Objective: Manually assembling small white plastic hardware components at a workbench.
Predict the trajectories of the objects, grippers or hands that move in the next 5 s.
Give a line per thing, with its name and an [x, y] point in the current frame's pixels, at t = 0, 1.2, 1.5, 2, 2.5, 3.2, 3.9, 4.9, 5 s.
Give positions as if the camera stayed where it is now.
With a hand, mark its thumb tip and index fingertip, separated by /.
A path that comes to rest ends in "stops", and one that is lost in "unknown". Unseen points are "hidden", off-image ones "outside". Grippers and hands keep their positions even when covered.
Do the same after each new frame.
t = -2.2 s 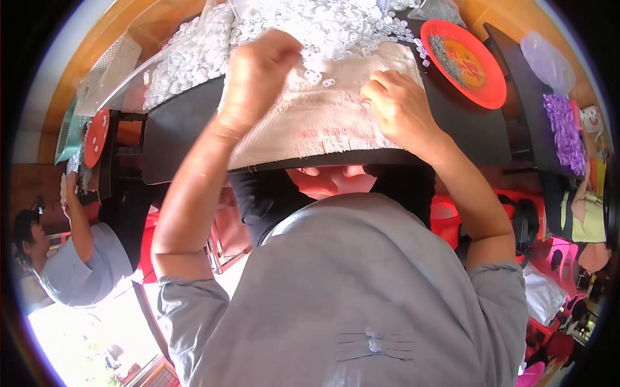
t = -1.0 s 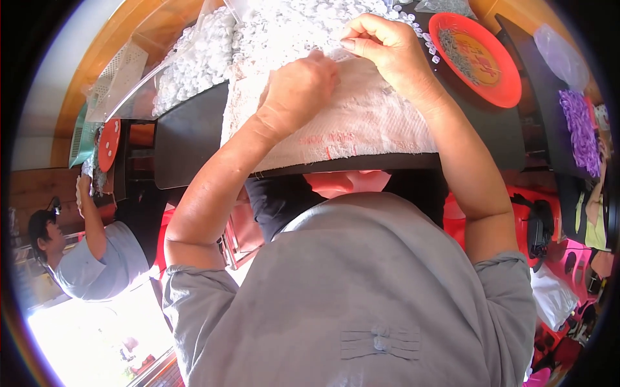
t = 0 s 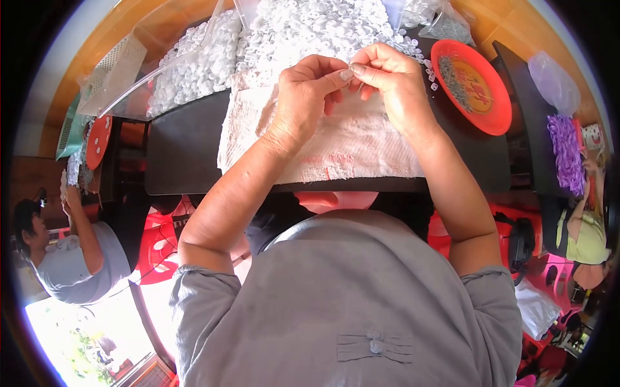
small white plastic piece: [351, 70] [341, 76] [343, 77] [343, 76] [341, 78] [338, 78] [340, 81] [306, 58] [310, 59]
left hand: [347, 72]/[346, 74] [336, 75]/[336, 78] [338, 75]/[336, 77] [336, 73]/[336, 77] [336, 76]/[337, 78] [332, 75]/[335, 79] [336, 79]/[337, 85] [302, 56]/[305, 58] [307, 58]/[309, 60]
right hand: [356, 67]/[352, 68] [352, 74]/[353, 72] [357, 75]/[354, 72] [355, 77]/[352, 72] [356, 75]/[351, 73] [346, 74]/[344, 75] [343, 79]/[344, 82] [332, 54]/[332, 56] [337, 58]/[337, 58]

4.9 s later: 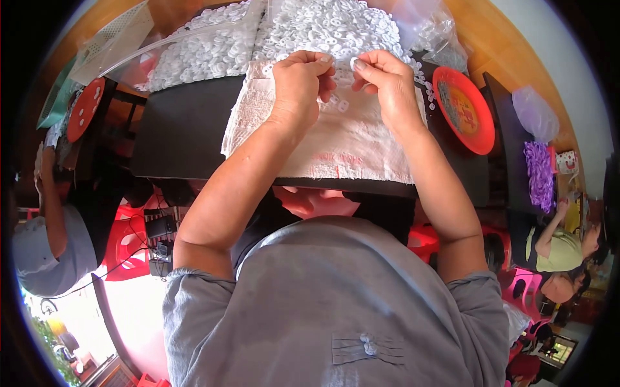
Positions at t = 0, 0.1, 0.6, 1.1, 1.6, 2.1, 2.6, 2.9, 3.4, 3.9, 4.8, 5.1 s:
small white plastic piece: [330, 61] [334, 62] [348, 73] [351, 77] [347, 75] [349, 75] [350, 76] [353, 78] [350, 80] [348, 80] [349, 73] [349, 74]
small white plastic cap: [343, 105] [343, 105] [343, 105] [343, 105] [348, 102] [365, 78] [365, 78] [359, 78] [354, 81] [356, 77] [361, 71] [360, 71]
left hand: [328, 58]/[329, 61] [331, 60]/[332, 63] [342, 68]/[343, 72] [347, 75]/[346, 79] [342, 71]/[344, 72] [344, 72]/[344, 73] [344, 72]/[344, 75] [348, 73]/[347, 77] [348, 76]/[347, 80] [345, 78]/[345, 83] [345, 71]/[344, 75] [345, 72]/[345, 75]
right hand: [356, 62]/[353, 64] [359, 67]/[358, 67] [357, 72]/[357, 73] [363, 74]/[363, 78] [349, 100]/[357, 96] [367, 77]/[370, 83] [370, 79]/[363, 75] [364, 77]/[360, 76] [358, 77]/[358, 81] [353, 80]/[354, 80] [363, 72]/[357, 61] [364, 72]/[355, 61]

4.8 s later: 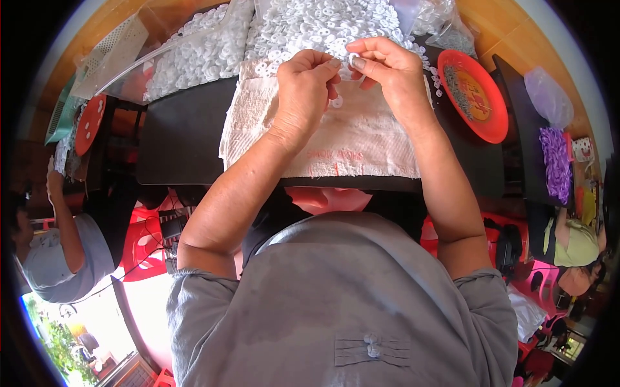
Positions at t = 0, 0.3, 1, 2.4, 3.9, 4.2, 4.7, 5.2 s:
small white plastic piece: [342, 64] [342, 64] [345, 64] [339, 56] [359, 75] [370, 87] [369, 91] [333, 49]
small white plastic cap: [354, 60] [352, 60] [351, 60] [354, 61] [364, 82] [371, 88] [370, 92] [334, 49]
left hand: [337, 61]/[337, 66] [338, 63]/[338, 66] [342, 63]/[343, 68] [336, 53]/[339, 66] [355, 79]/[356, 70] [368, 98]/[370, 81] [372, 104]/[367, 86] [336, 56]/[324, 40]
right hand: [356, 61]/[349, 50] [357, 61]/[347, 50] [358, 57]/[350, 57] [356, 57]/[356, 65] [364, 85]/[370, 92] [374, 84]/[380, 97] [376, 87]/[378, 101] [396, 56]/[389, 70]

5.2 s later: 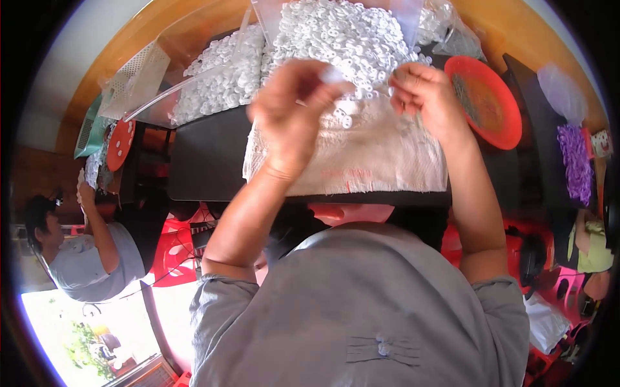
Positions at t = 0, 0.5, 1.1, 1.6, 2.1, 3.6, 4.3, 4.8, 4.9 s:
left hand: [336, 82]/[323, 68] [211, 33]/[203, 24] [393, 112]/[393, 110] [378, 113]/[376, 107] [372, 106]/[368, 94] [363, 86]/[367, 95] [334, 113]/[337, 108] [348, 99]/[346, 96] [358, 95]/[357, 92]
right hand: [397, 73]/[393, 87] [419, 57]/[414, 70] [423, 52]/[420, 67] [396, 77]/[404, 90] [378, 98]/[388, 113] [376, 95]/[375, 89] [379, 88]/[378, 87] [381, 87]/[379, 89] [383, 84]/[379, 89]

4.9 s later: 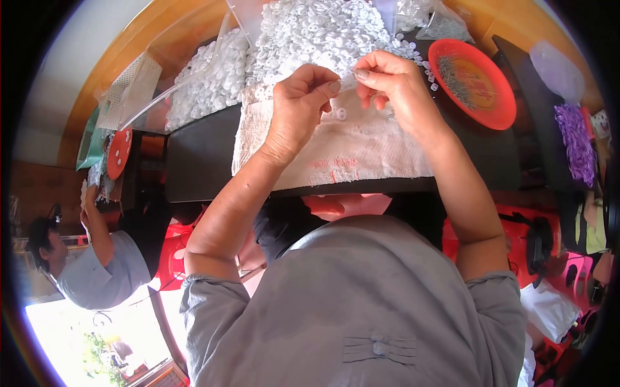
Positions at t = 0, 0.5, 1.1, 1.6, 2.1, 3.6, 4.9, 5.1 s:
small white plastic piece: [341, 85] [356, 76] [347, 81] [348, 84] [347, 83] [348, 87] [325, 76] [326, 75]
left hand: [338, 86]/[337, 83] [359, 82]/[354, 79] [336, 77]/[340, 80] [341, 80]/[344, 82] [340, 81]/[343, 83] [343, 86]/[342, 91] [321, 73]/[324, 78] [322, 74]/[325, 78]
right hand: [361, 72]/[358, 77] [365, 71]/[361, 71] [361, 75]/[356, 73] [358, 79]/[359, 76] [360, 80]/[358, 75] [355, 83]/[357, 82] [347, 114]/[347, 108] [346, 114]/[346, 106]

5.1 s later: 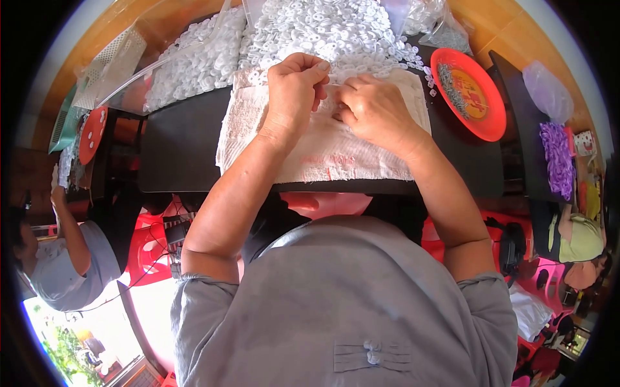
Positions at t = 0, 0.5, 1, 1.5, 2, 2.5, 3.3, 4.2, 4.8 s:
small white plastic piece: [329, 67] [332, 70] [346, 73] [351, 75] [353, 75] [355, 78] [314, 50] [329, 61] [362, 87]
left hand: [326, 65]/[327, 69] [328, 66]/[329, 71] [339, 70]/[341, 76] [347, 72]/[347, 78] [348, 72]/[348, 78] [351, 74]/[350, 80] [313, 51]/[318, 62] [324, 67]/[329, 64] [364, 99]/[359, 84]
right hand: [343, 110]/[344, 101] [354, 103]/[351, 98] [372, 69]/[366, 71] [371, 68]/[363, 73] [368, 68]/[362, 71] [364, 70]/[359, 77] [345, 99]/[351, 99] [349, 95]/[355, 95] [366, 77]/[368, 93]

